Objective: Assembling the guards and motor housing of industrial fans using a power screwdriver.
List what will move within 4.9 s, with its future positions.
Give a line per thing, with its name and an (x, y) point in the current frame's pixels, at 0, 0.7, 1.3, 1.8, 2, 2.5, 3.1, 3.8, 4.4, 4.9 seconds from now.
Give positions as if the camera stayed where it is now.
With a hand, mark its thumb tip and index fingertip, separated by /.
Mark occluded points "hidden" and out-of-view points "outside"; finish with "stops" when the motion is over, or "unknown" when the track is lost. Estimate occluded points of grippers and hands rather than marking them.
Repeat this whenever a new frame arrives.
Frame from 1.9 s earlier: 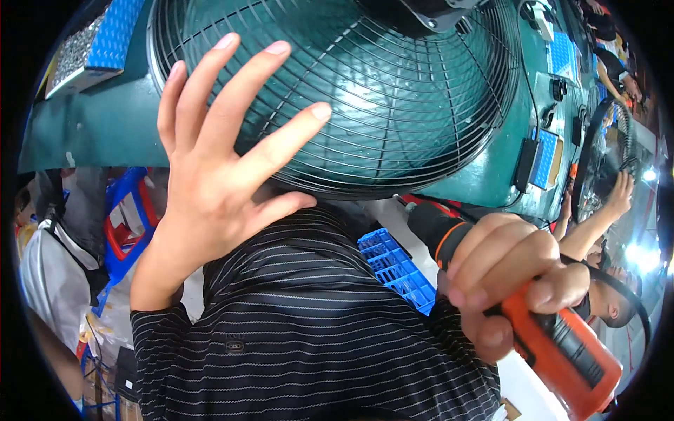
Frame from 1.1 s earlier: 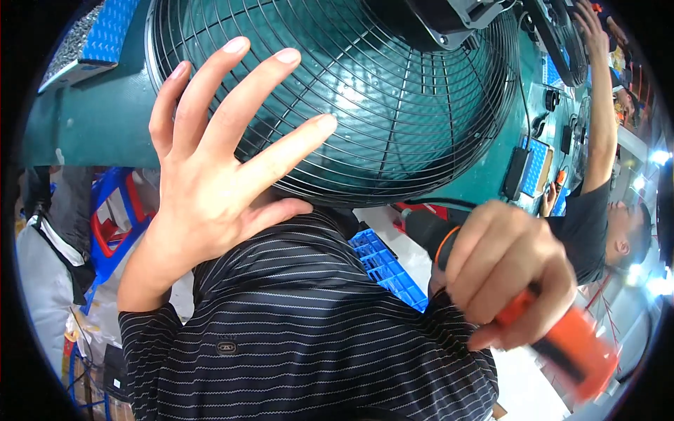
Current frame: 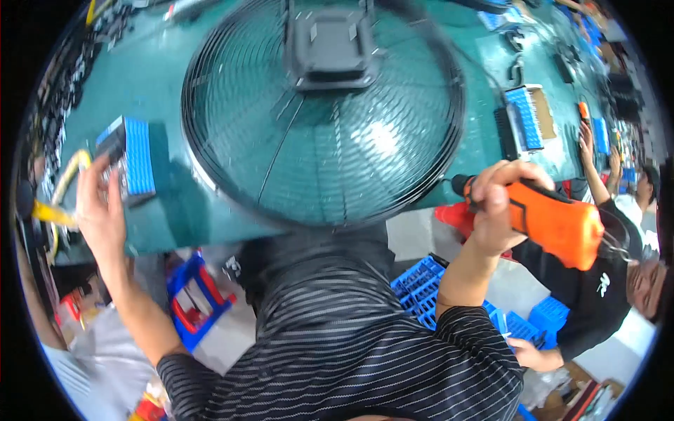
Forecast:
orange and black power screwdriver: (527, 210) (514, 190) (519, 330) (505, 309) (507, 300) (494, 283) (424, 284) (377, 265) (359, 273) (378, 287)
black fan guard with motor housing: (324, 105) (324, 105) (324, 105) (324, 105) (324, 105) (324, 105) (324, 105) (328, 133) (326, 139) (325, 141)
small silver screw: hidden hidden (316, 230) (324, 228) (326, 226) (349, 263) (345, 233) (342, 232) stops
left hand: (109, 176)/(104, 161) (120, 175)/(116, 169) (303, 250)/(301, 245) (306, 238)/(307, 241) (311, 233)/(309, 236) (331, 274)/(338, 267) (339, 235)/(306, 205) (317, 235)/(319, 190) (323, 235)/(323, 190) (320, 221)/(322, 193)
right hand: (497, 187)/(524, 160) (464, 176)/(488, 159) (510, 361)/(561, 308) (507, 334)/(551, 280) (503, 329)/(548, 273) (512, 317)/(535, 254) (416, 330)/(450, 290) (380, 311)/(390, 227) (359, 322)/(367, 260) (358, 340)/(347, 333)

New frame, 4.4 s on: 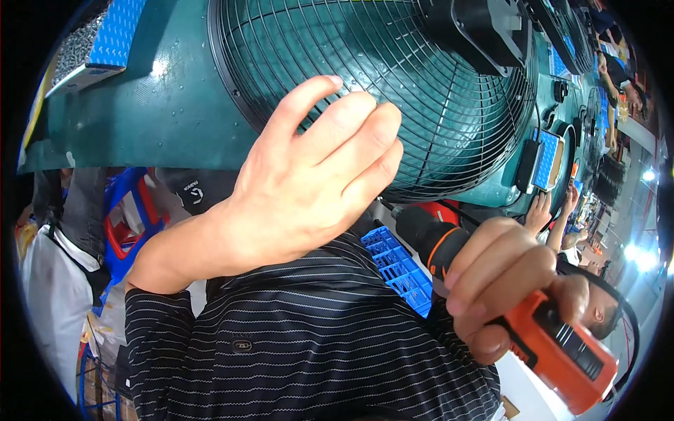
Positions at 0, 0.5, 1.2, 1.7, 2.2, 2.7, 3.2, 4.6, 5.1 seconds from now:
orange and black power screwdriver: (508, 303) (489, 309) (503, 213) (544, 194) (541, 222) (531, 208) (534, 294) (524, 308) (514, 307)
black fan guard with motor housing: (379, 76) (378, 78) (398, 55) (385, 50) (389, 27) stops
small silver screw: hidden hidden hidden hidden hidden hidden (357, 194) (342, 206) (354, 213)
left hand: (344, 193)/(393, 145) (356, 176)/(387, 147) (223, 130)/(315, 35) (355, 205)/(368, 124) (92, 44)/(91, 26) (94, 35)/(91, 29) (353, 249)/(364, 228) (354, 254)/(363, 242) (329, 214)/(319, 190)
right hand: (476, 349)/(567, 310) (437, 356)/(487, 367) (490, 204)/(491, 184) (550, 177)/(553, 155) (539, 195)/(558, 188) (537, 192)/(552, 180) (559, 310)/(580, 275) (535, 323)/(554, 284) (522, 348)/(568, 305)

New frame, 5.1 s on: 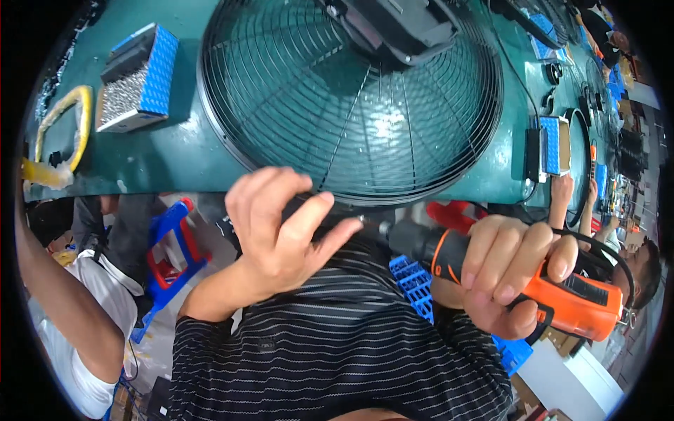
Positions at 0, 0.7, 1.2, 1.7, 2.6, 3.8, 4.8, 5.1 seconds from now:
orange and black power screwdriver: (505, 274) (442, 234) (399, 242) (404, 284) (506, 205) (545, 216) (501, 284) (493, 286)
black fan guard with motor housing: (353, 82) (351, 109) (350, 108) (353, 102) (349, 91) (356, 77) stops
left hand: (345, 225)/(325, 198) (321, 219)/(342, 158) (331, 209)/(344, 162) (339, 215)/(354, 163) (261, 184)/(265, 117) (144, 98)/(138, 94) (328, 250)/(328, 238) (328, 249)/(330, 240)
right hand: (525, 318)/(564, 261) (476, 296)/(483, 131) (415, 293)/(423, 168) (405, 325)/(427, 274) (486, 199)/(495, 179) (538, 193)/(557, 183) (574, 336)/(596, 265) (566, 337)/(587, 268)

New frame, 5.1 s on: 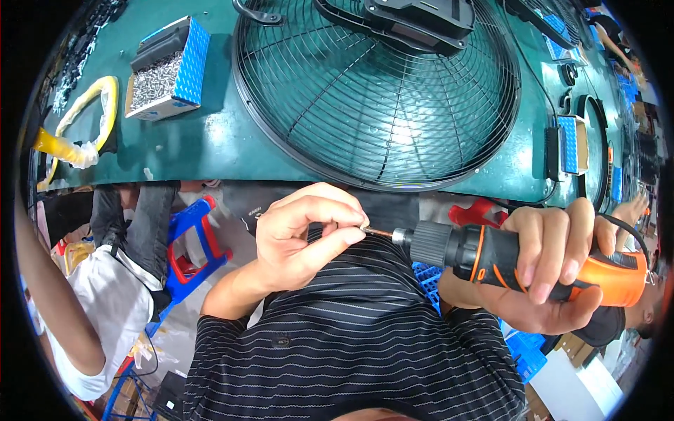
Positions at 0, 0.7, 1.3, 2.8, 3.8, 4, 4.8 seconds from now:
orange and black power screwdriver: (521, 261) (505, 243) (427, 161) (526, 193) (558, 140) (565, 195) (570, 215)
black fan guard with motor housing: (379, 72) (379, 72) (368, 85) (380, 80) (388, 48) stops
small silver screw: (364, 228) (369, 191) (354, 181) (358, 184) hidden hidden hidden
left hand: (356, 232)/(359, 221) (357, 199)/(336, 160) (340, 193)/(351, 123) (342, 176)/(341, 96) (225, 126)/(189, 84) (149, 95)/(143, 77) (154, 80)/(154, 71)
right hand: (595, 310)/(610, 238) (532, 320)/(576, 241) (486, 240)/(434, 50) (558, 284)/(583, 221) (564, 118)/(557, 101) (566, 182)/(577, 158) (581, 214)/(589, 179)

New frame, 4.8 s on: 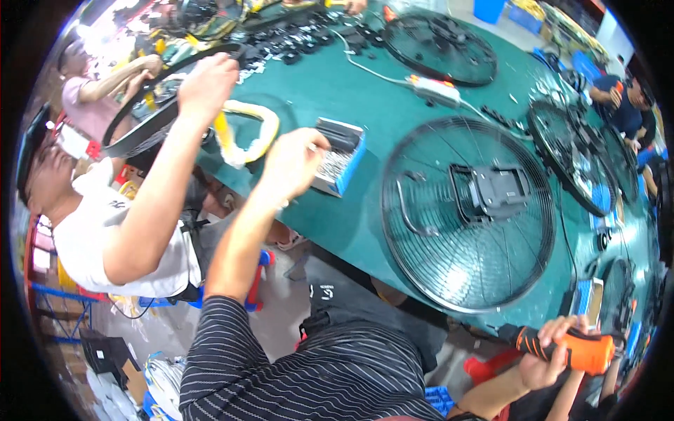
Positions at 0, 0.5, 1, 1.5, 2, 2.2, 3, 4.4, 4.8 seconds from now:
orange and black power screwdriver: (555, 345) (534, 350) (530, 352) (532, 352) (529, 348) (519, 352) (499, 292) (454, 283) (446, 279)
black fan guard with motor housing: (469, 213) (469, 213) (469, 213) (469, 213) (469, 213) (469, 213) (469, 213) (459, 231) (461, 228)
small silver screw: hidden (438, 302) (425, 297) (422, 299) (412, 320) (415, 334) (429, 286) (421, 284) (418, 282)
left hand: (318, 154)/(321, 148) (423, 309)/(433, 304) (419, 301)/(429, 295) (421, 301)/(430, 297) (414, 319)/(421, 314) (415, 326)/(422, 322) (423, 289)/(419, 251) (415, 243)/(422, 228) (416, 241)/(420, 231)
right hand: (563, 342)/(576, 319) (560, 367)/(574, 333) (549, 365)/(565, 336) (547, 368)/(562, 339) (543, 365)/(557, 335) (545, 372)/(562, 338) (521, 317)/(531, 266) (460, 306)/(474, 242) (443, 311)/(462, 248)

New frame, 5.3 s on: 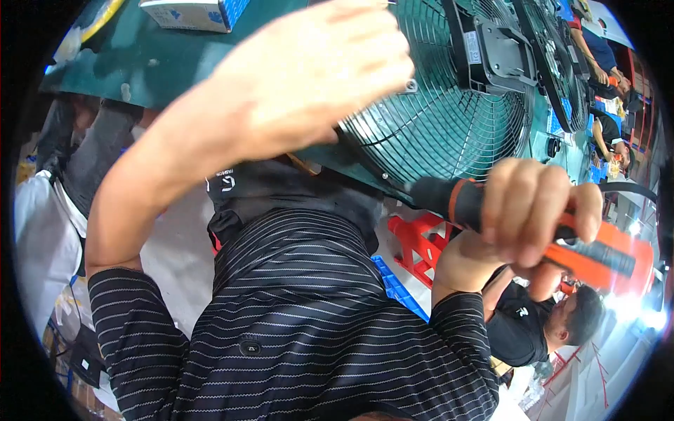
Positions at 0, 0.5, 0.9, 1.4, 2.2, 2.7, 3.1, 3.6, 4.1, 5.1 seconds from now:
orange and black power screwdriver: (532, 226) (535, 262) (534, 247) (534, 242) (518, 291) (514, 287) (516, 285) (505, 278) (515, 253) (519, 258)
black fan guard with motor housing: (427, 84) (404, 70) (410, 69) (410, 69) (410, 69) (410, 69) (410, 69) (410, 69) (391, 88) (396, 76)
small silver screw: hidden hidden hidden hidden (370, 227) (362, 231) (367, 233) (396, 191) (393, 182) (390, 185)
left hand: (356, 104)/(384, 76) (369, 199)/(398, 158) outside outside (376, 246)/(391, 234) (370, 231)/(379, 231) (374, 241)/(385, 229) (375, 197)/(369, 170) (373, 196)/(382, 132) (235, 43)/outside
right hand: (530, 307)/(583, 249) (548, 251)/(562, 245) (546, 228)/(556, 227) (535, 221)/(550, 218) (554, 325)/(573, 285) (553, 325)/(573, 283) (554, 318)/(577, 274) (503, 343)/(551, 290) (508, 319)/(571, 239) (528, 325)/(573, 272)

